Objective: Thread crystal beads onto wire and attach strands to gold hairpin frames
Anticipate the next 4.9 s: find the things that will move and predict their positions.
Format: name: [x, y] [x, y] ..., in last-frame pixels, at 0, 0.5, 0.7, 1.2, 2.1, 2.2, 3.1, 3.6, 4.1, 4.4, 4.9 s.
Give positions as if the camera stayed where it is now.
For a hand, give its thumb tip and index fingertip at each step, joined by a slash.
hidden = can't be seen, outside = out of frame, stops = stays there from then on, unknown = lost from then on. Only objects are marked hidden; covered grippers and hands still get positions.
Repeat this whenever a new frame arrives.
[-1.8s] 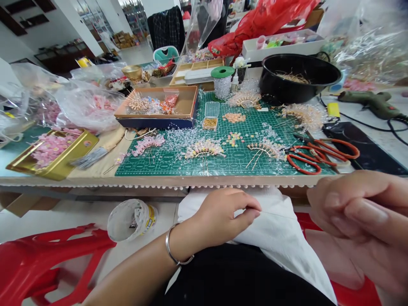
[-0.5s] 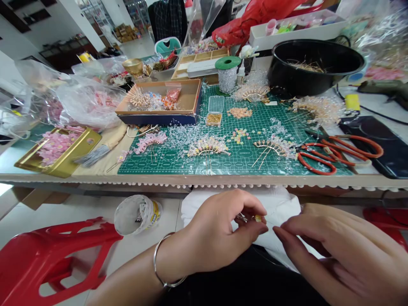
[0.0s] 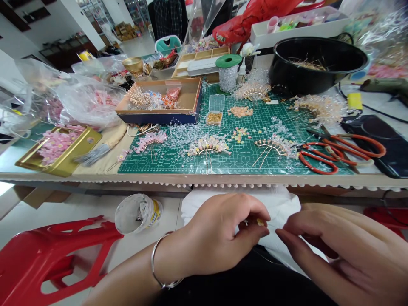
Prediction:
small gold hairpin with beads: [258, 222] [261, 226] [262, 224] [269, 214] [264, 218] [263, 219] [261, 222] [267, 230] [267, 226] [265, 225] [264, 231]
left hand: [272, 231]/[269, 226] [266, 231]/[276, 217] [271, 233]/[281, 204] [289, 223]/[273, 220] [276, 229]/[267, 230] [275, 229]/[266, 231] [269, 233]/[263, 233] [271, 235]/[267, 239] [266, 222]/[268, 231] [274, 233]/[267, 239] [283, 237]/[270, 246]
right hand: [288, 232]/[287, 239] [280, 229]/[271, 224] [284, 231]/[273, 229] [301, 232]/[289, 228] [299, 235]/[290, 245] [293, 232]/[281, 235] [287, 229]/[281, 232] [282, 233]/[276, 232] [283, 222]/[279, 231] [285, 226]/[279, 231] [294, 232]/[289, 238]

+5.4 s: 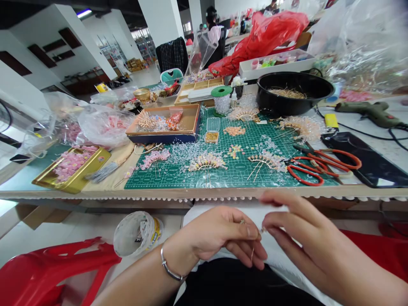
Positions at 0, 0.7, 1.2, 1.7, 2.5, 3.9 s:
small gold hairpin with beads: [254, 233] [243, 206] [242, 202] [243, 208] [237, 193] [260, 220]
left hand: [264, 230]/[258, 242] [249, 201]/[250, 211] [248, 197]/[249, 204] [253, 208]/[251, 218] [248, 192]/[249, 203] [275, 226]/[262, 227]
right hand: [279, 227]/[268, 227] [252, 225]/[249, 219] [247, 216]/[249, 222] [283, 216]/[269, 196] [252, 232]/[266, 234] [281, 234]/[272, 223]

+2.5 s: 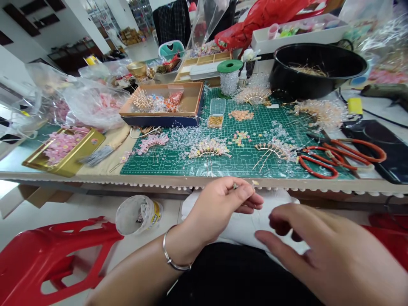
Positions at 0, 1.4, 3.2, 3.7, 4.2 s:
small gold hairpin with beads: [245, 185] [268, 215] hidden hidden hidden
left hand: [258, 185]/[257, 197] [290, 226]/[271, 224] [280, 177]/[275, 183] [247, 107]/[249, 112] [245, 109]/[244, 116]
right hand: [260, 229]/[274, 231] [291, 232]/[279, 218] [272, 188]/[278, 194] [273, 172]/[272, 179] [260, 164]/[258, 169]

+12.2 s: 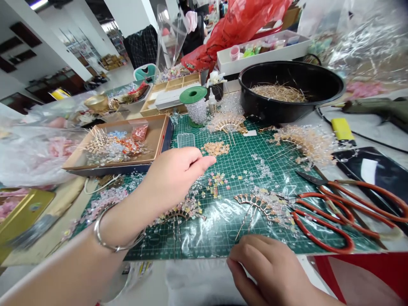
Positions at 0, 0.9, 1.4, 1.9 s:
left hand: [215, 159]/[198, 178] [258, 161]/[257, 169] [239, 166]/[233, 163] outside
right hand: [235, 256]/[230, 269] [237, 255]/[235, 269] [240, 262]/[238, 277] outside

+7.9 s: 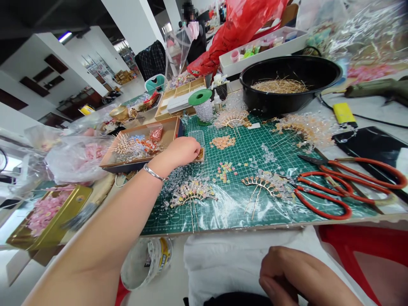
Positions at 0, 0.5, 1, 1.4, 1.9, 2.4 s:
thin beading wire: hidden hidden hidden [335, 237] outside outside
left hand: [195, 152]/[196, 157] [213, 154]/[215, 159] [217, 167]/[219, 171] [214, 164]/[214, 167] outside/[240, 294] outside

